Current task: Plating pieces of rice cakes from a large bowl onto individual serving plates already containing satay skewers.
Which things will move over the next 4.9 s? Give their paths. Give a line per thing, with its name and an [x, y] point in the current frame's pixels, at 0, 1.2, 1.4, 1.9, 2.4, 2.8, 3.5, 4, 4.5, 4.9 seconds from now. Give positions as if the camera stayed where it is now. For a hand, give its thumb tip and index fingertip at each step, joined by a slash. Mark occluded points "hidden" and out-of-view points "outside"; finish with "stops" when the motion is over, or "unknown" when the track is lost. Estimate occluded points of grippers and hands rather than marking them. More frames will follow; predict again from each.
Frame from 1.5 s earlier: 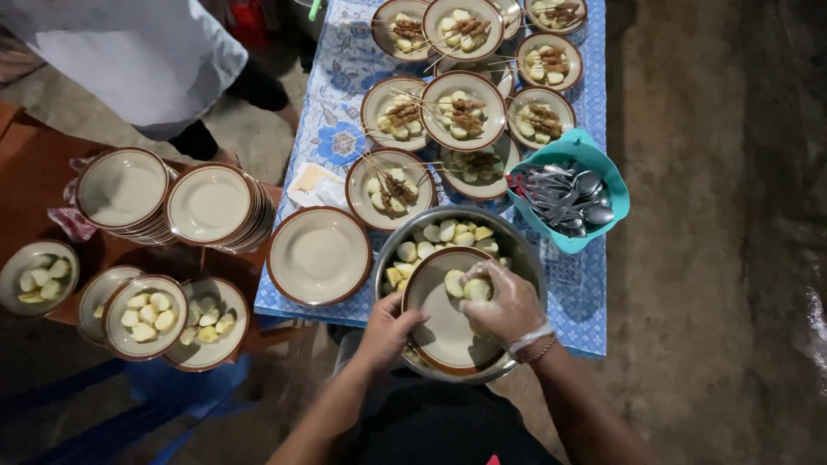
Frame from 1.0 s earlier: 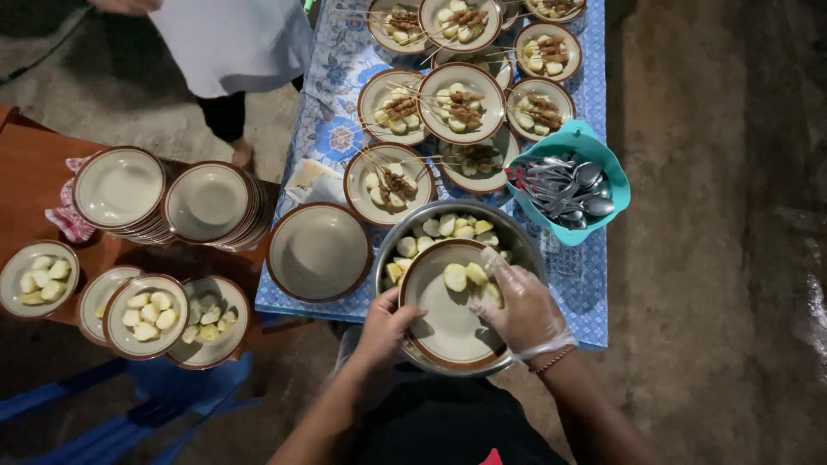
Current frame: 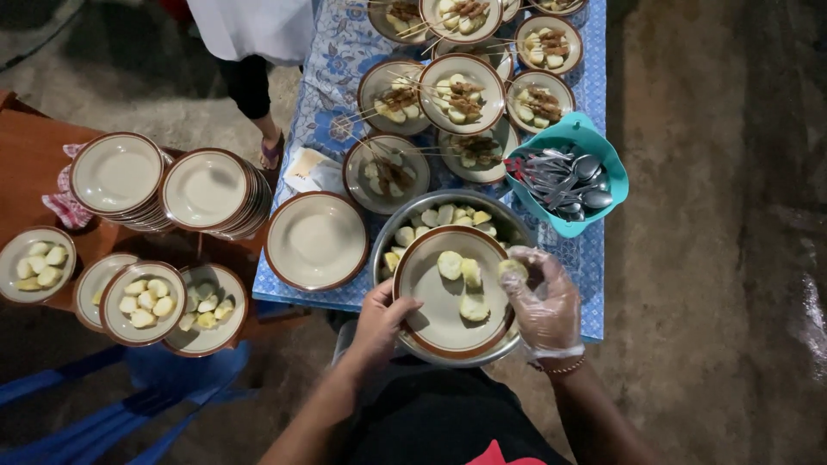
brown-rimmed beige plate: [455, 292] [460, 290] [459, 289] [451, 292] [445, 289] [442, 279] [455, 286] [363, 261] [331, 272] [333, 268]
handful of rice cake pieces: [467, 282] [447, 271] [442, 268] [445, 269] [449, 273] [443, 266] [450, 271] [359, 250] [327, 261] [328, 258]
left hand: [426, 302]/[424, 287] [418, 273]/[429, 284] [416, 274]/[427, 285] [406, 277]/[416, 287] [398, 281]/[408, 289] [399, 278]/[408, 289] [414, 275]/[420, 294] [320, 264]/[329, 277] [286, 285]/[292, 272] [286, 277]/[300, 271]
right hand: [500, 271]/[510, 250] [442, 305]/[444, 288] [428, 290]/[430, 279] [454, 289]/[467, 267] [461, 277]/[465, 266] [464, 284]/[475, 273] [452, 298]/[475, 283] [492, 290]/[500, 285] [481, 302]/[464, 295] [463, 307]/[457, 303]

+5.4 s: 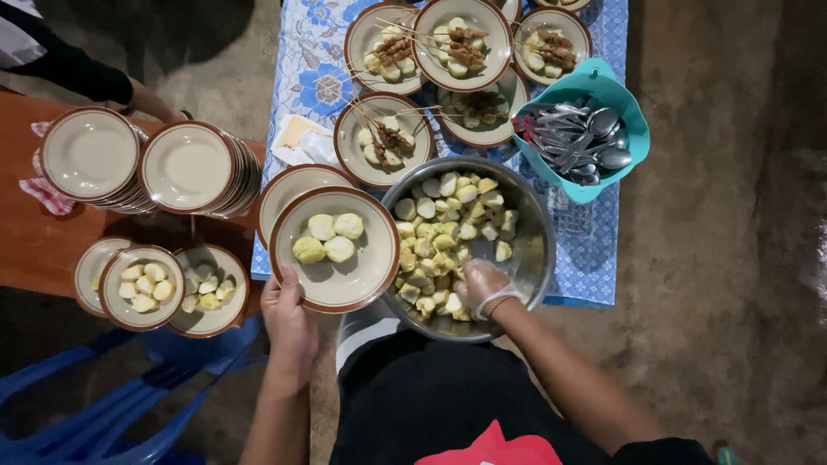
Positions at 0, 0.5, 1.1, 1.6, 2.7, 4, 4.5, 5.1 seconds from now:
brown-rimmed beige plate: [335, 249] [375, 250] [384, 251] [416, 252] [417, 260] [43, 252] [42, 243] [35, 242]
handful of rice cake pieces: [328, 238] [368, 240] [377, 238] [411, 240] [406, 249] [28, 246] [29, 238] [40, 239]
small handful of rice cake pieces: hidden [464, 279] [486, 257] [447, 252] [426, 277] hidden hidden hidden
left hand: [285, 263]/[301, 257] [320, 256]/[340, 253] [334, 254]/[351, 253] [366, 251]/[379, 251] [370, 275]/[386, 265] [43, 276]/[46, 289] [32, 266]/[50, 274] [98, 178]/[105, 197]
right hand: [454, 287]/[464, 277] [457, 289]/[466, 274] [469, 277]/[481, 262] [438, 260]/[447, 245] [403, 300]/[442, 247] unknown

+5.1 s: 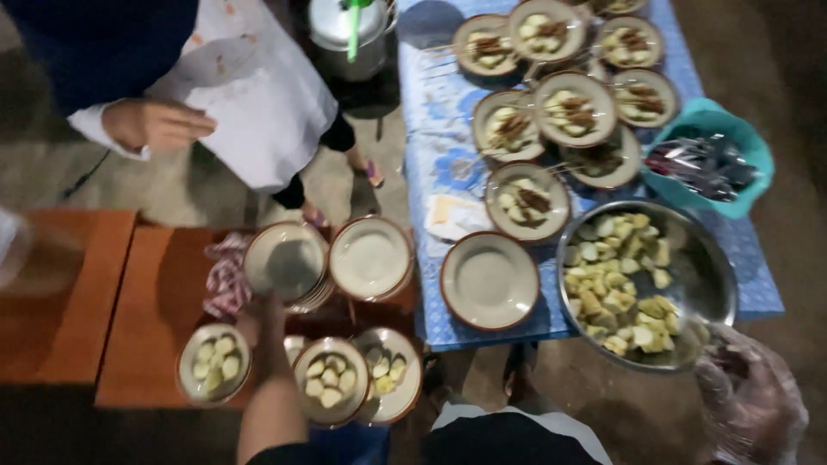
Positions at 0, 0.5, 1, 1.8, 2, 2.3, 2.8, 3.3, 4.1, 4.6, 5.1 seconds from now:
brown-rimmed beige plate: [284, 261] [265, 289] [336, 311] [495, 359] [498, 360] [501, 360] [504, 361] [530, 348] [576, 333] [712, 307] [748, 311]
handful of yellowish rice cake pieces: hidden hidden hidden hidden hidden hidden [630, 292] [634, 294] [683, 294] [709, 291] [758, 280]
left hand: [274, 289]/[273, 306] [263, 323]/[246, 318] unknown
right hand: [700, 357]/[722, 330] [786, 363]/[797, 339] [618, 286]/[612, 294] [630, 268]/[622, 280] [632, 266]/[617, 278] [631, 268]/[621, 286] [624, 291]/[634, 284] [626, 296]/[622, 289] [696, 283]/[664, 279] [714, 292]/[706, 268] [768, 278]/[751, 248]

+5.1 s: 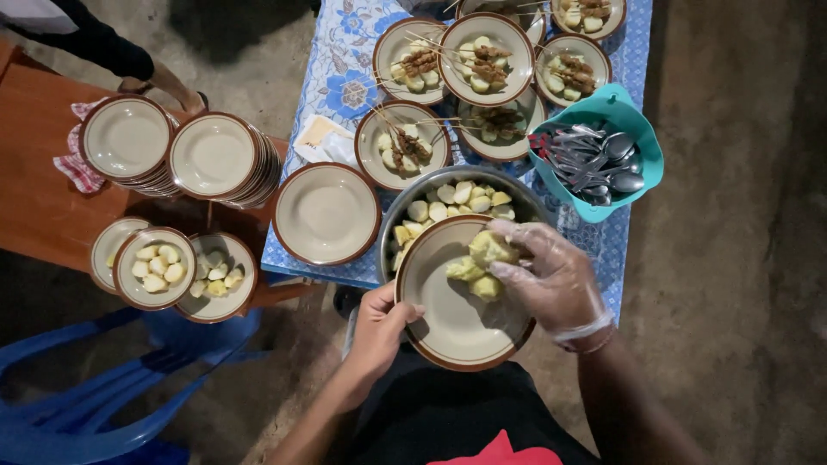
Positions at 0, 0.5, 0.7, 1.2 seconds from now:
handful of yellowish rice cake pieces: [482, 265] [462, 282] stops
right hand: [489, 264]/[493, 231] [474, 283]/[473, 263] [485, 276]/[483, 253] [474, 284]/[479, 267]

